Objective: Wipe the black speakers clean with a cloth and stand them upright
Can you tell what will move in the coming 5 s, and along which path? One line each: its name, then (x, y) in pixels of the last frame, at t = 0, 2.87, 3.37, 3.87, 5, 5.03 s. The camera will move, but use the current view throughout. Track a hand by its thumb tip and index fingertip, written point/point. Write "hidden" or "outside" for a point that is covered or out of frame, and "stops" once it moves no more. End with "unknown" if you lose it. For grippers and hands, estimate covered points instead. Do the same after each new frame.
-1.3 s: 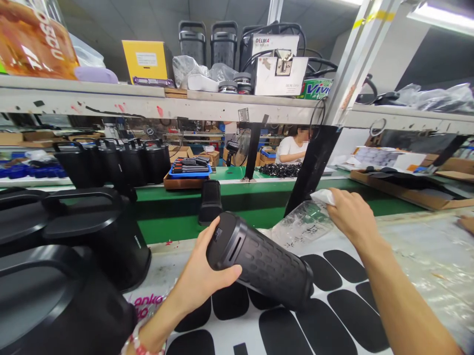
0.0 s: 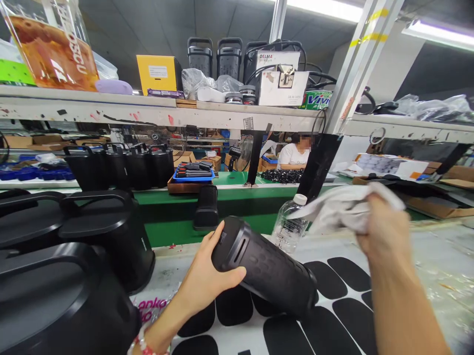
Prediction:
black speaker with handle: (265, 268) (253, 293) (256, 295) (257, 281) (252, 276) (252, 275)
white cloth: (344, 207) (186, 291) (343, 295) (326, 297) (222, 282) (233, 281)
left hand: (241, 267)/(224, 222) (215, 282)/(216, 269) (199, 267)/(203, 252) (192, 276)/(196, 250) (198, 264)/(204, 262) (198, 264)/(205, 262)
right hand: (362, 188)/(348, 188) (210, 345)/(198, 293) (335, 279)/(330, 287) (311, 279)/(305, 265) (256, 341)/(231, 295) (266, 333)/(241, 288)

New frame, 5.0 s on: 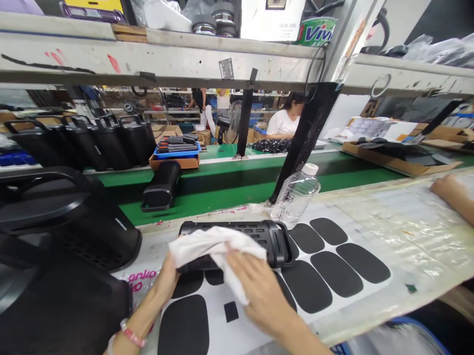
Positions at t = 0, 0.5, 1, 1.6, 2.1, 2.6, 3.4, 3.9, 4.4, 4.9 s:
black speaker with handle: (238, 242) (240, 253) (242, 256) (238, 252) (237, 252) (236, 256) (226, 228) (233, 222) (239, 213) (223, 207)
white cloth: (218, 249) (303, 244) (305, 244) (309, 245) (278, 243) (318, 239) (247, 161) (263, 167) (271, 160) (251, 178)
left hand: (182, 237)/(191, 235) (184, 247)/(188, 226) (186, 241)/(202, 236) (187, 239)/(199, 242) (189, 239)/(196, 234) (181, 251)/(193, 241) (236, 205)/(211, 168) (231, 204)/(201, 177) (252, 221)/(217, 169) (237, 206)/(193, 167)
right hand: (249, 289)/(226, 255) (301, 232)/(295, 232) unknown

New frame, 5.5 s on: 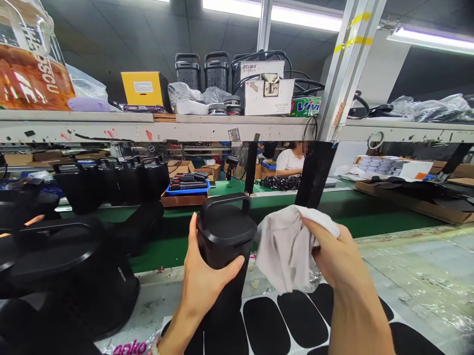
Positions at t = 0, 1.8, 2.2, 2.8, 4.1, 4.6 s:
black speaker with handle: (224, 266) (263, 237) (242, 233) (220, 213) (160, 232) (160, 232)
black speaker with handle: (78, 279) (78, 279) (78, 279) (78, 279) (78, 279) (122, 254)
white cloth: (289, 247) hidden (314, 260) (235, 230) (101, 212) (151, 202)
left hand: (239, 252)/(194, 214) (187, 229)/(206, 233) unknown

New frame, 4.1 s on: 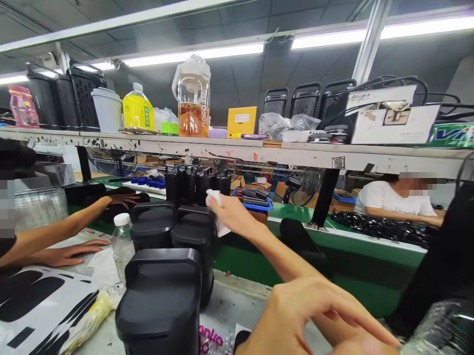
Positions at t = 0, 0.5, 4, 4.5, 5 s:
black speaker with handle: (196, 245) (222, 247) (300, 277) (294, 273) (305, 282)
white cloth: (217, 209) (255, 212) hidden hidden (379, 315)
right hand: (210, 200)/(211, 209) (242, 206)/(246, 210) unknown

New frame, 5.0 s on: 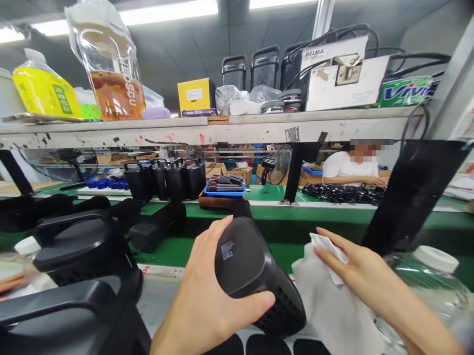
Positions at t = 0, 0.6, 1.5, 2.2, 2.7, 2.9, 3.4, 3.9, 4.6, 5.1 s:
black speaker with handle: (259, 276) (247, 276) (265, 262) (263, 260) (273, 267) (279, 270) (264, 260) (261, 256) (256, 250) (268, 265)
white cloth: (330, 296) (265, 260) (296, 236) (301, 243) (295, 240) (333, 241) (297, 252) (260, 271) (266, 284) (326, 234)
left hand: (257, 288)/(232, 221) (243, 269)/(217, 215) (268, 270)/(235, 229) (266, 263)/(233, 226) (279, 278)/(245, 232) (280, 281)/(247, 232) (268, 264)/(236, 227) unknown
right hand: (316, 239)/(320, 226) (259, 250)/(249, 222) (281, 269)/(279, 234) (290, 254)/(292, 225) (303, 253)/(295, 229) (338, 224)/(324, 214) (295, 279)/(284, 252) (285, 276)/(276, 248) (270, 288)/(257, 267) (313, 228)/(311, 212)

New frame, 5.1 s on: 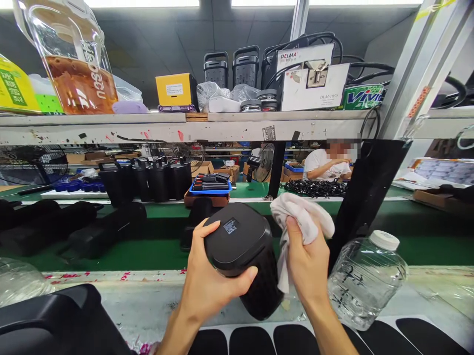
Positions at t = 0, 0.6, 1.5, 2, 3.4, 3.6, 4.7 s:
black speaker with handle: (246, 258) (250, 258) (219, 253) (222, 254) (219, 269) (222, 273) (235, 280)
white cloth: (298, 225) (285, 237) (260, 262) (261, 256) (279, 310) (277, 322) (280, 327)
left hand: (249, 263)/(219, 226) (255, 269)/(223, 227) (196, 222)/(177, 223) (196, 232)/(184, 218) unknown
right hand: (287, 220)/(285, 205) (262, 248)/(273, 206) (251, 239)/(252, 249) (255, 235)/(250, 245) (271, 297)/(257, 316) (276, 284)/(264, 298) (279, 285)/(273, 300)

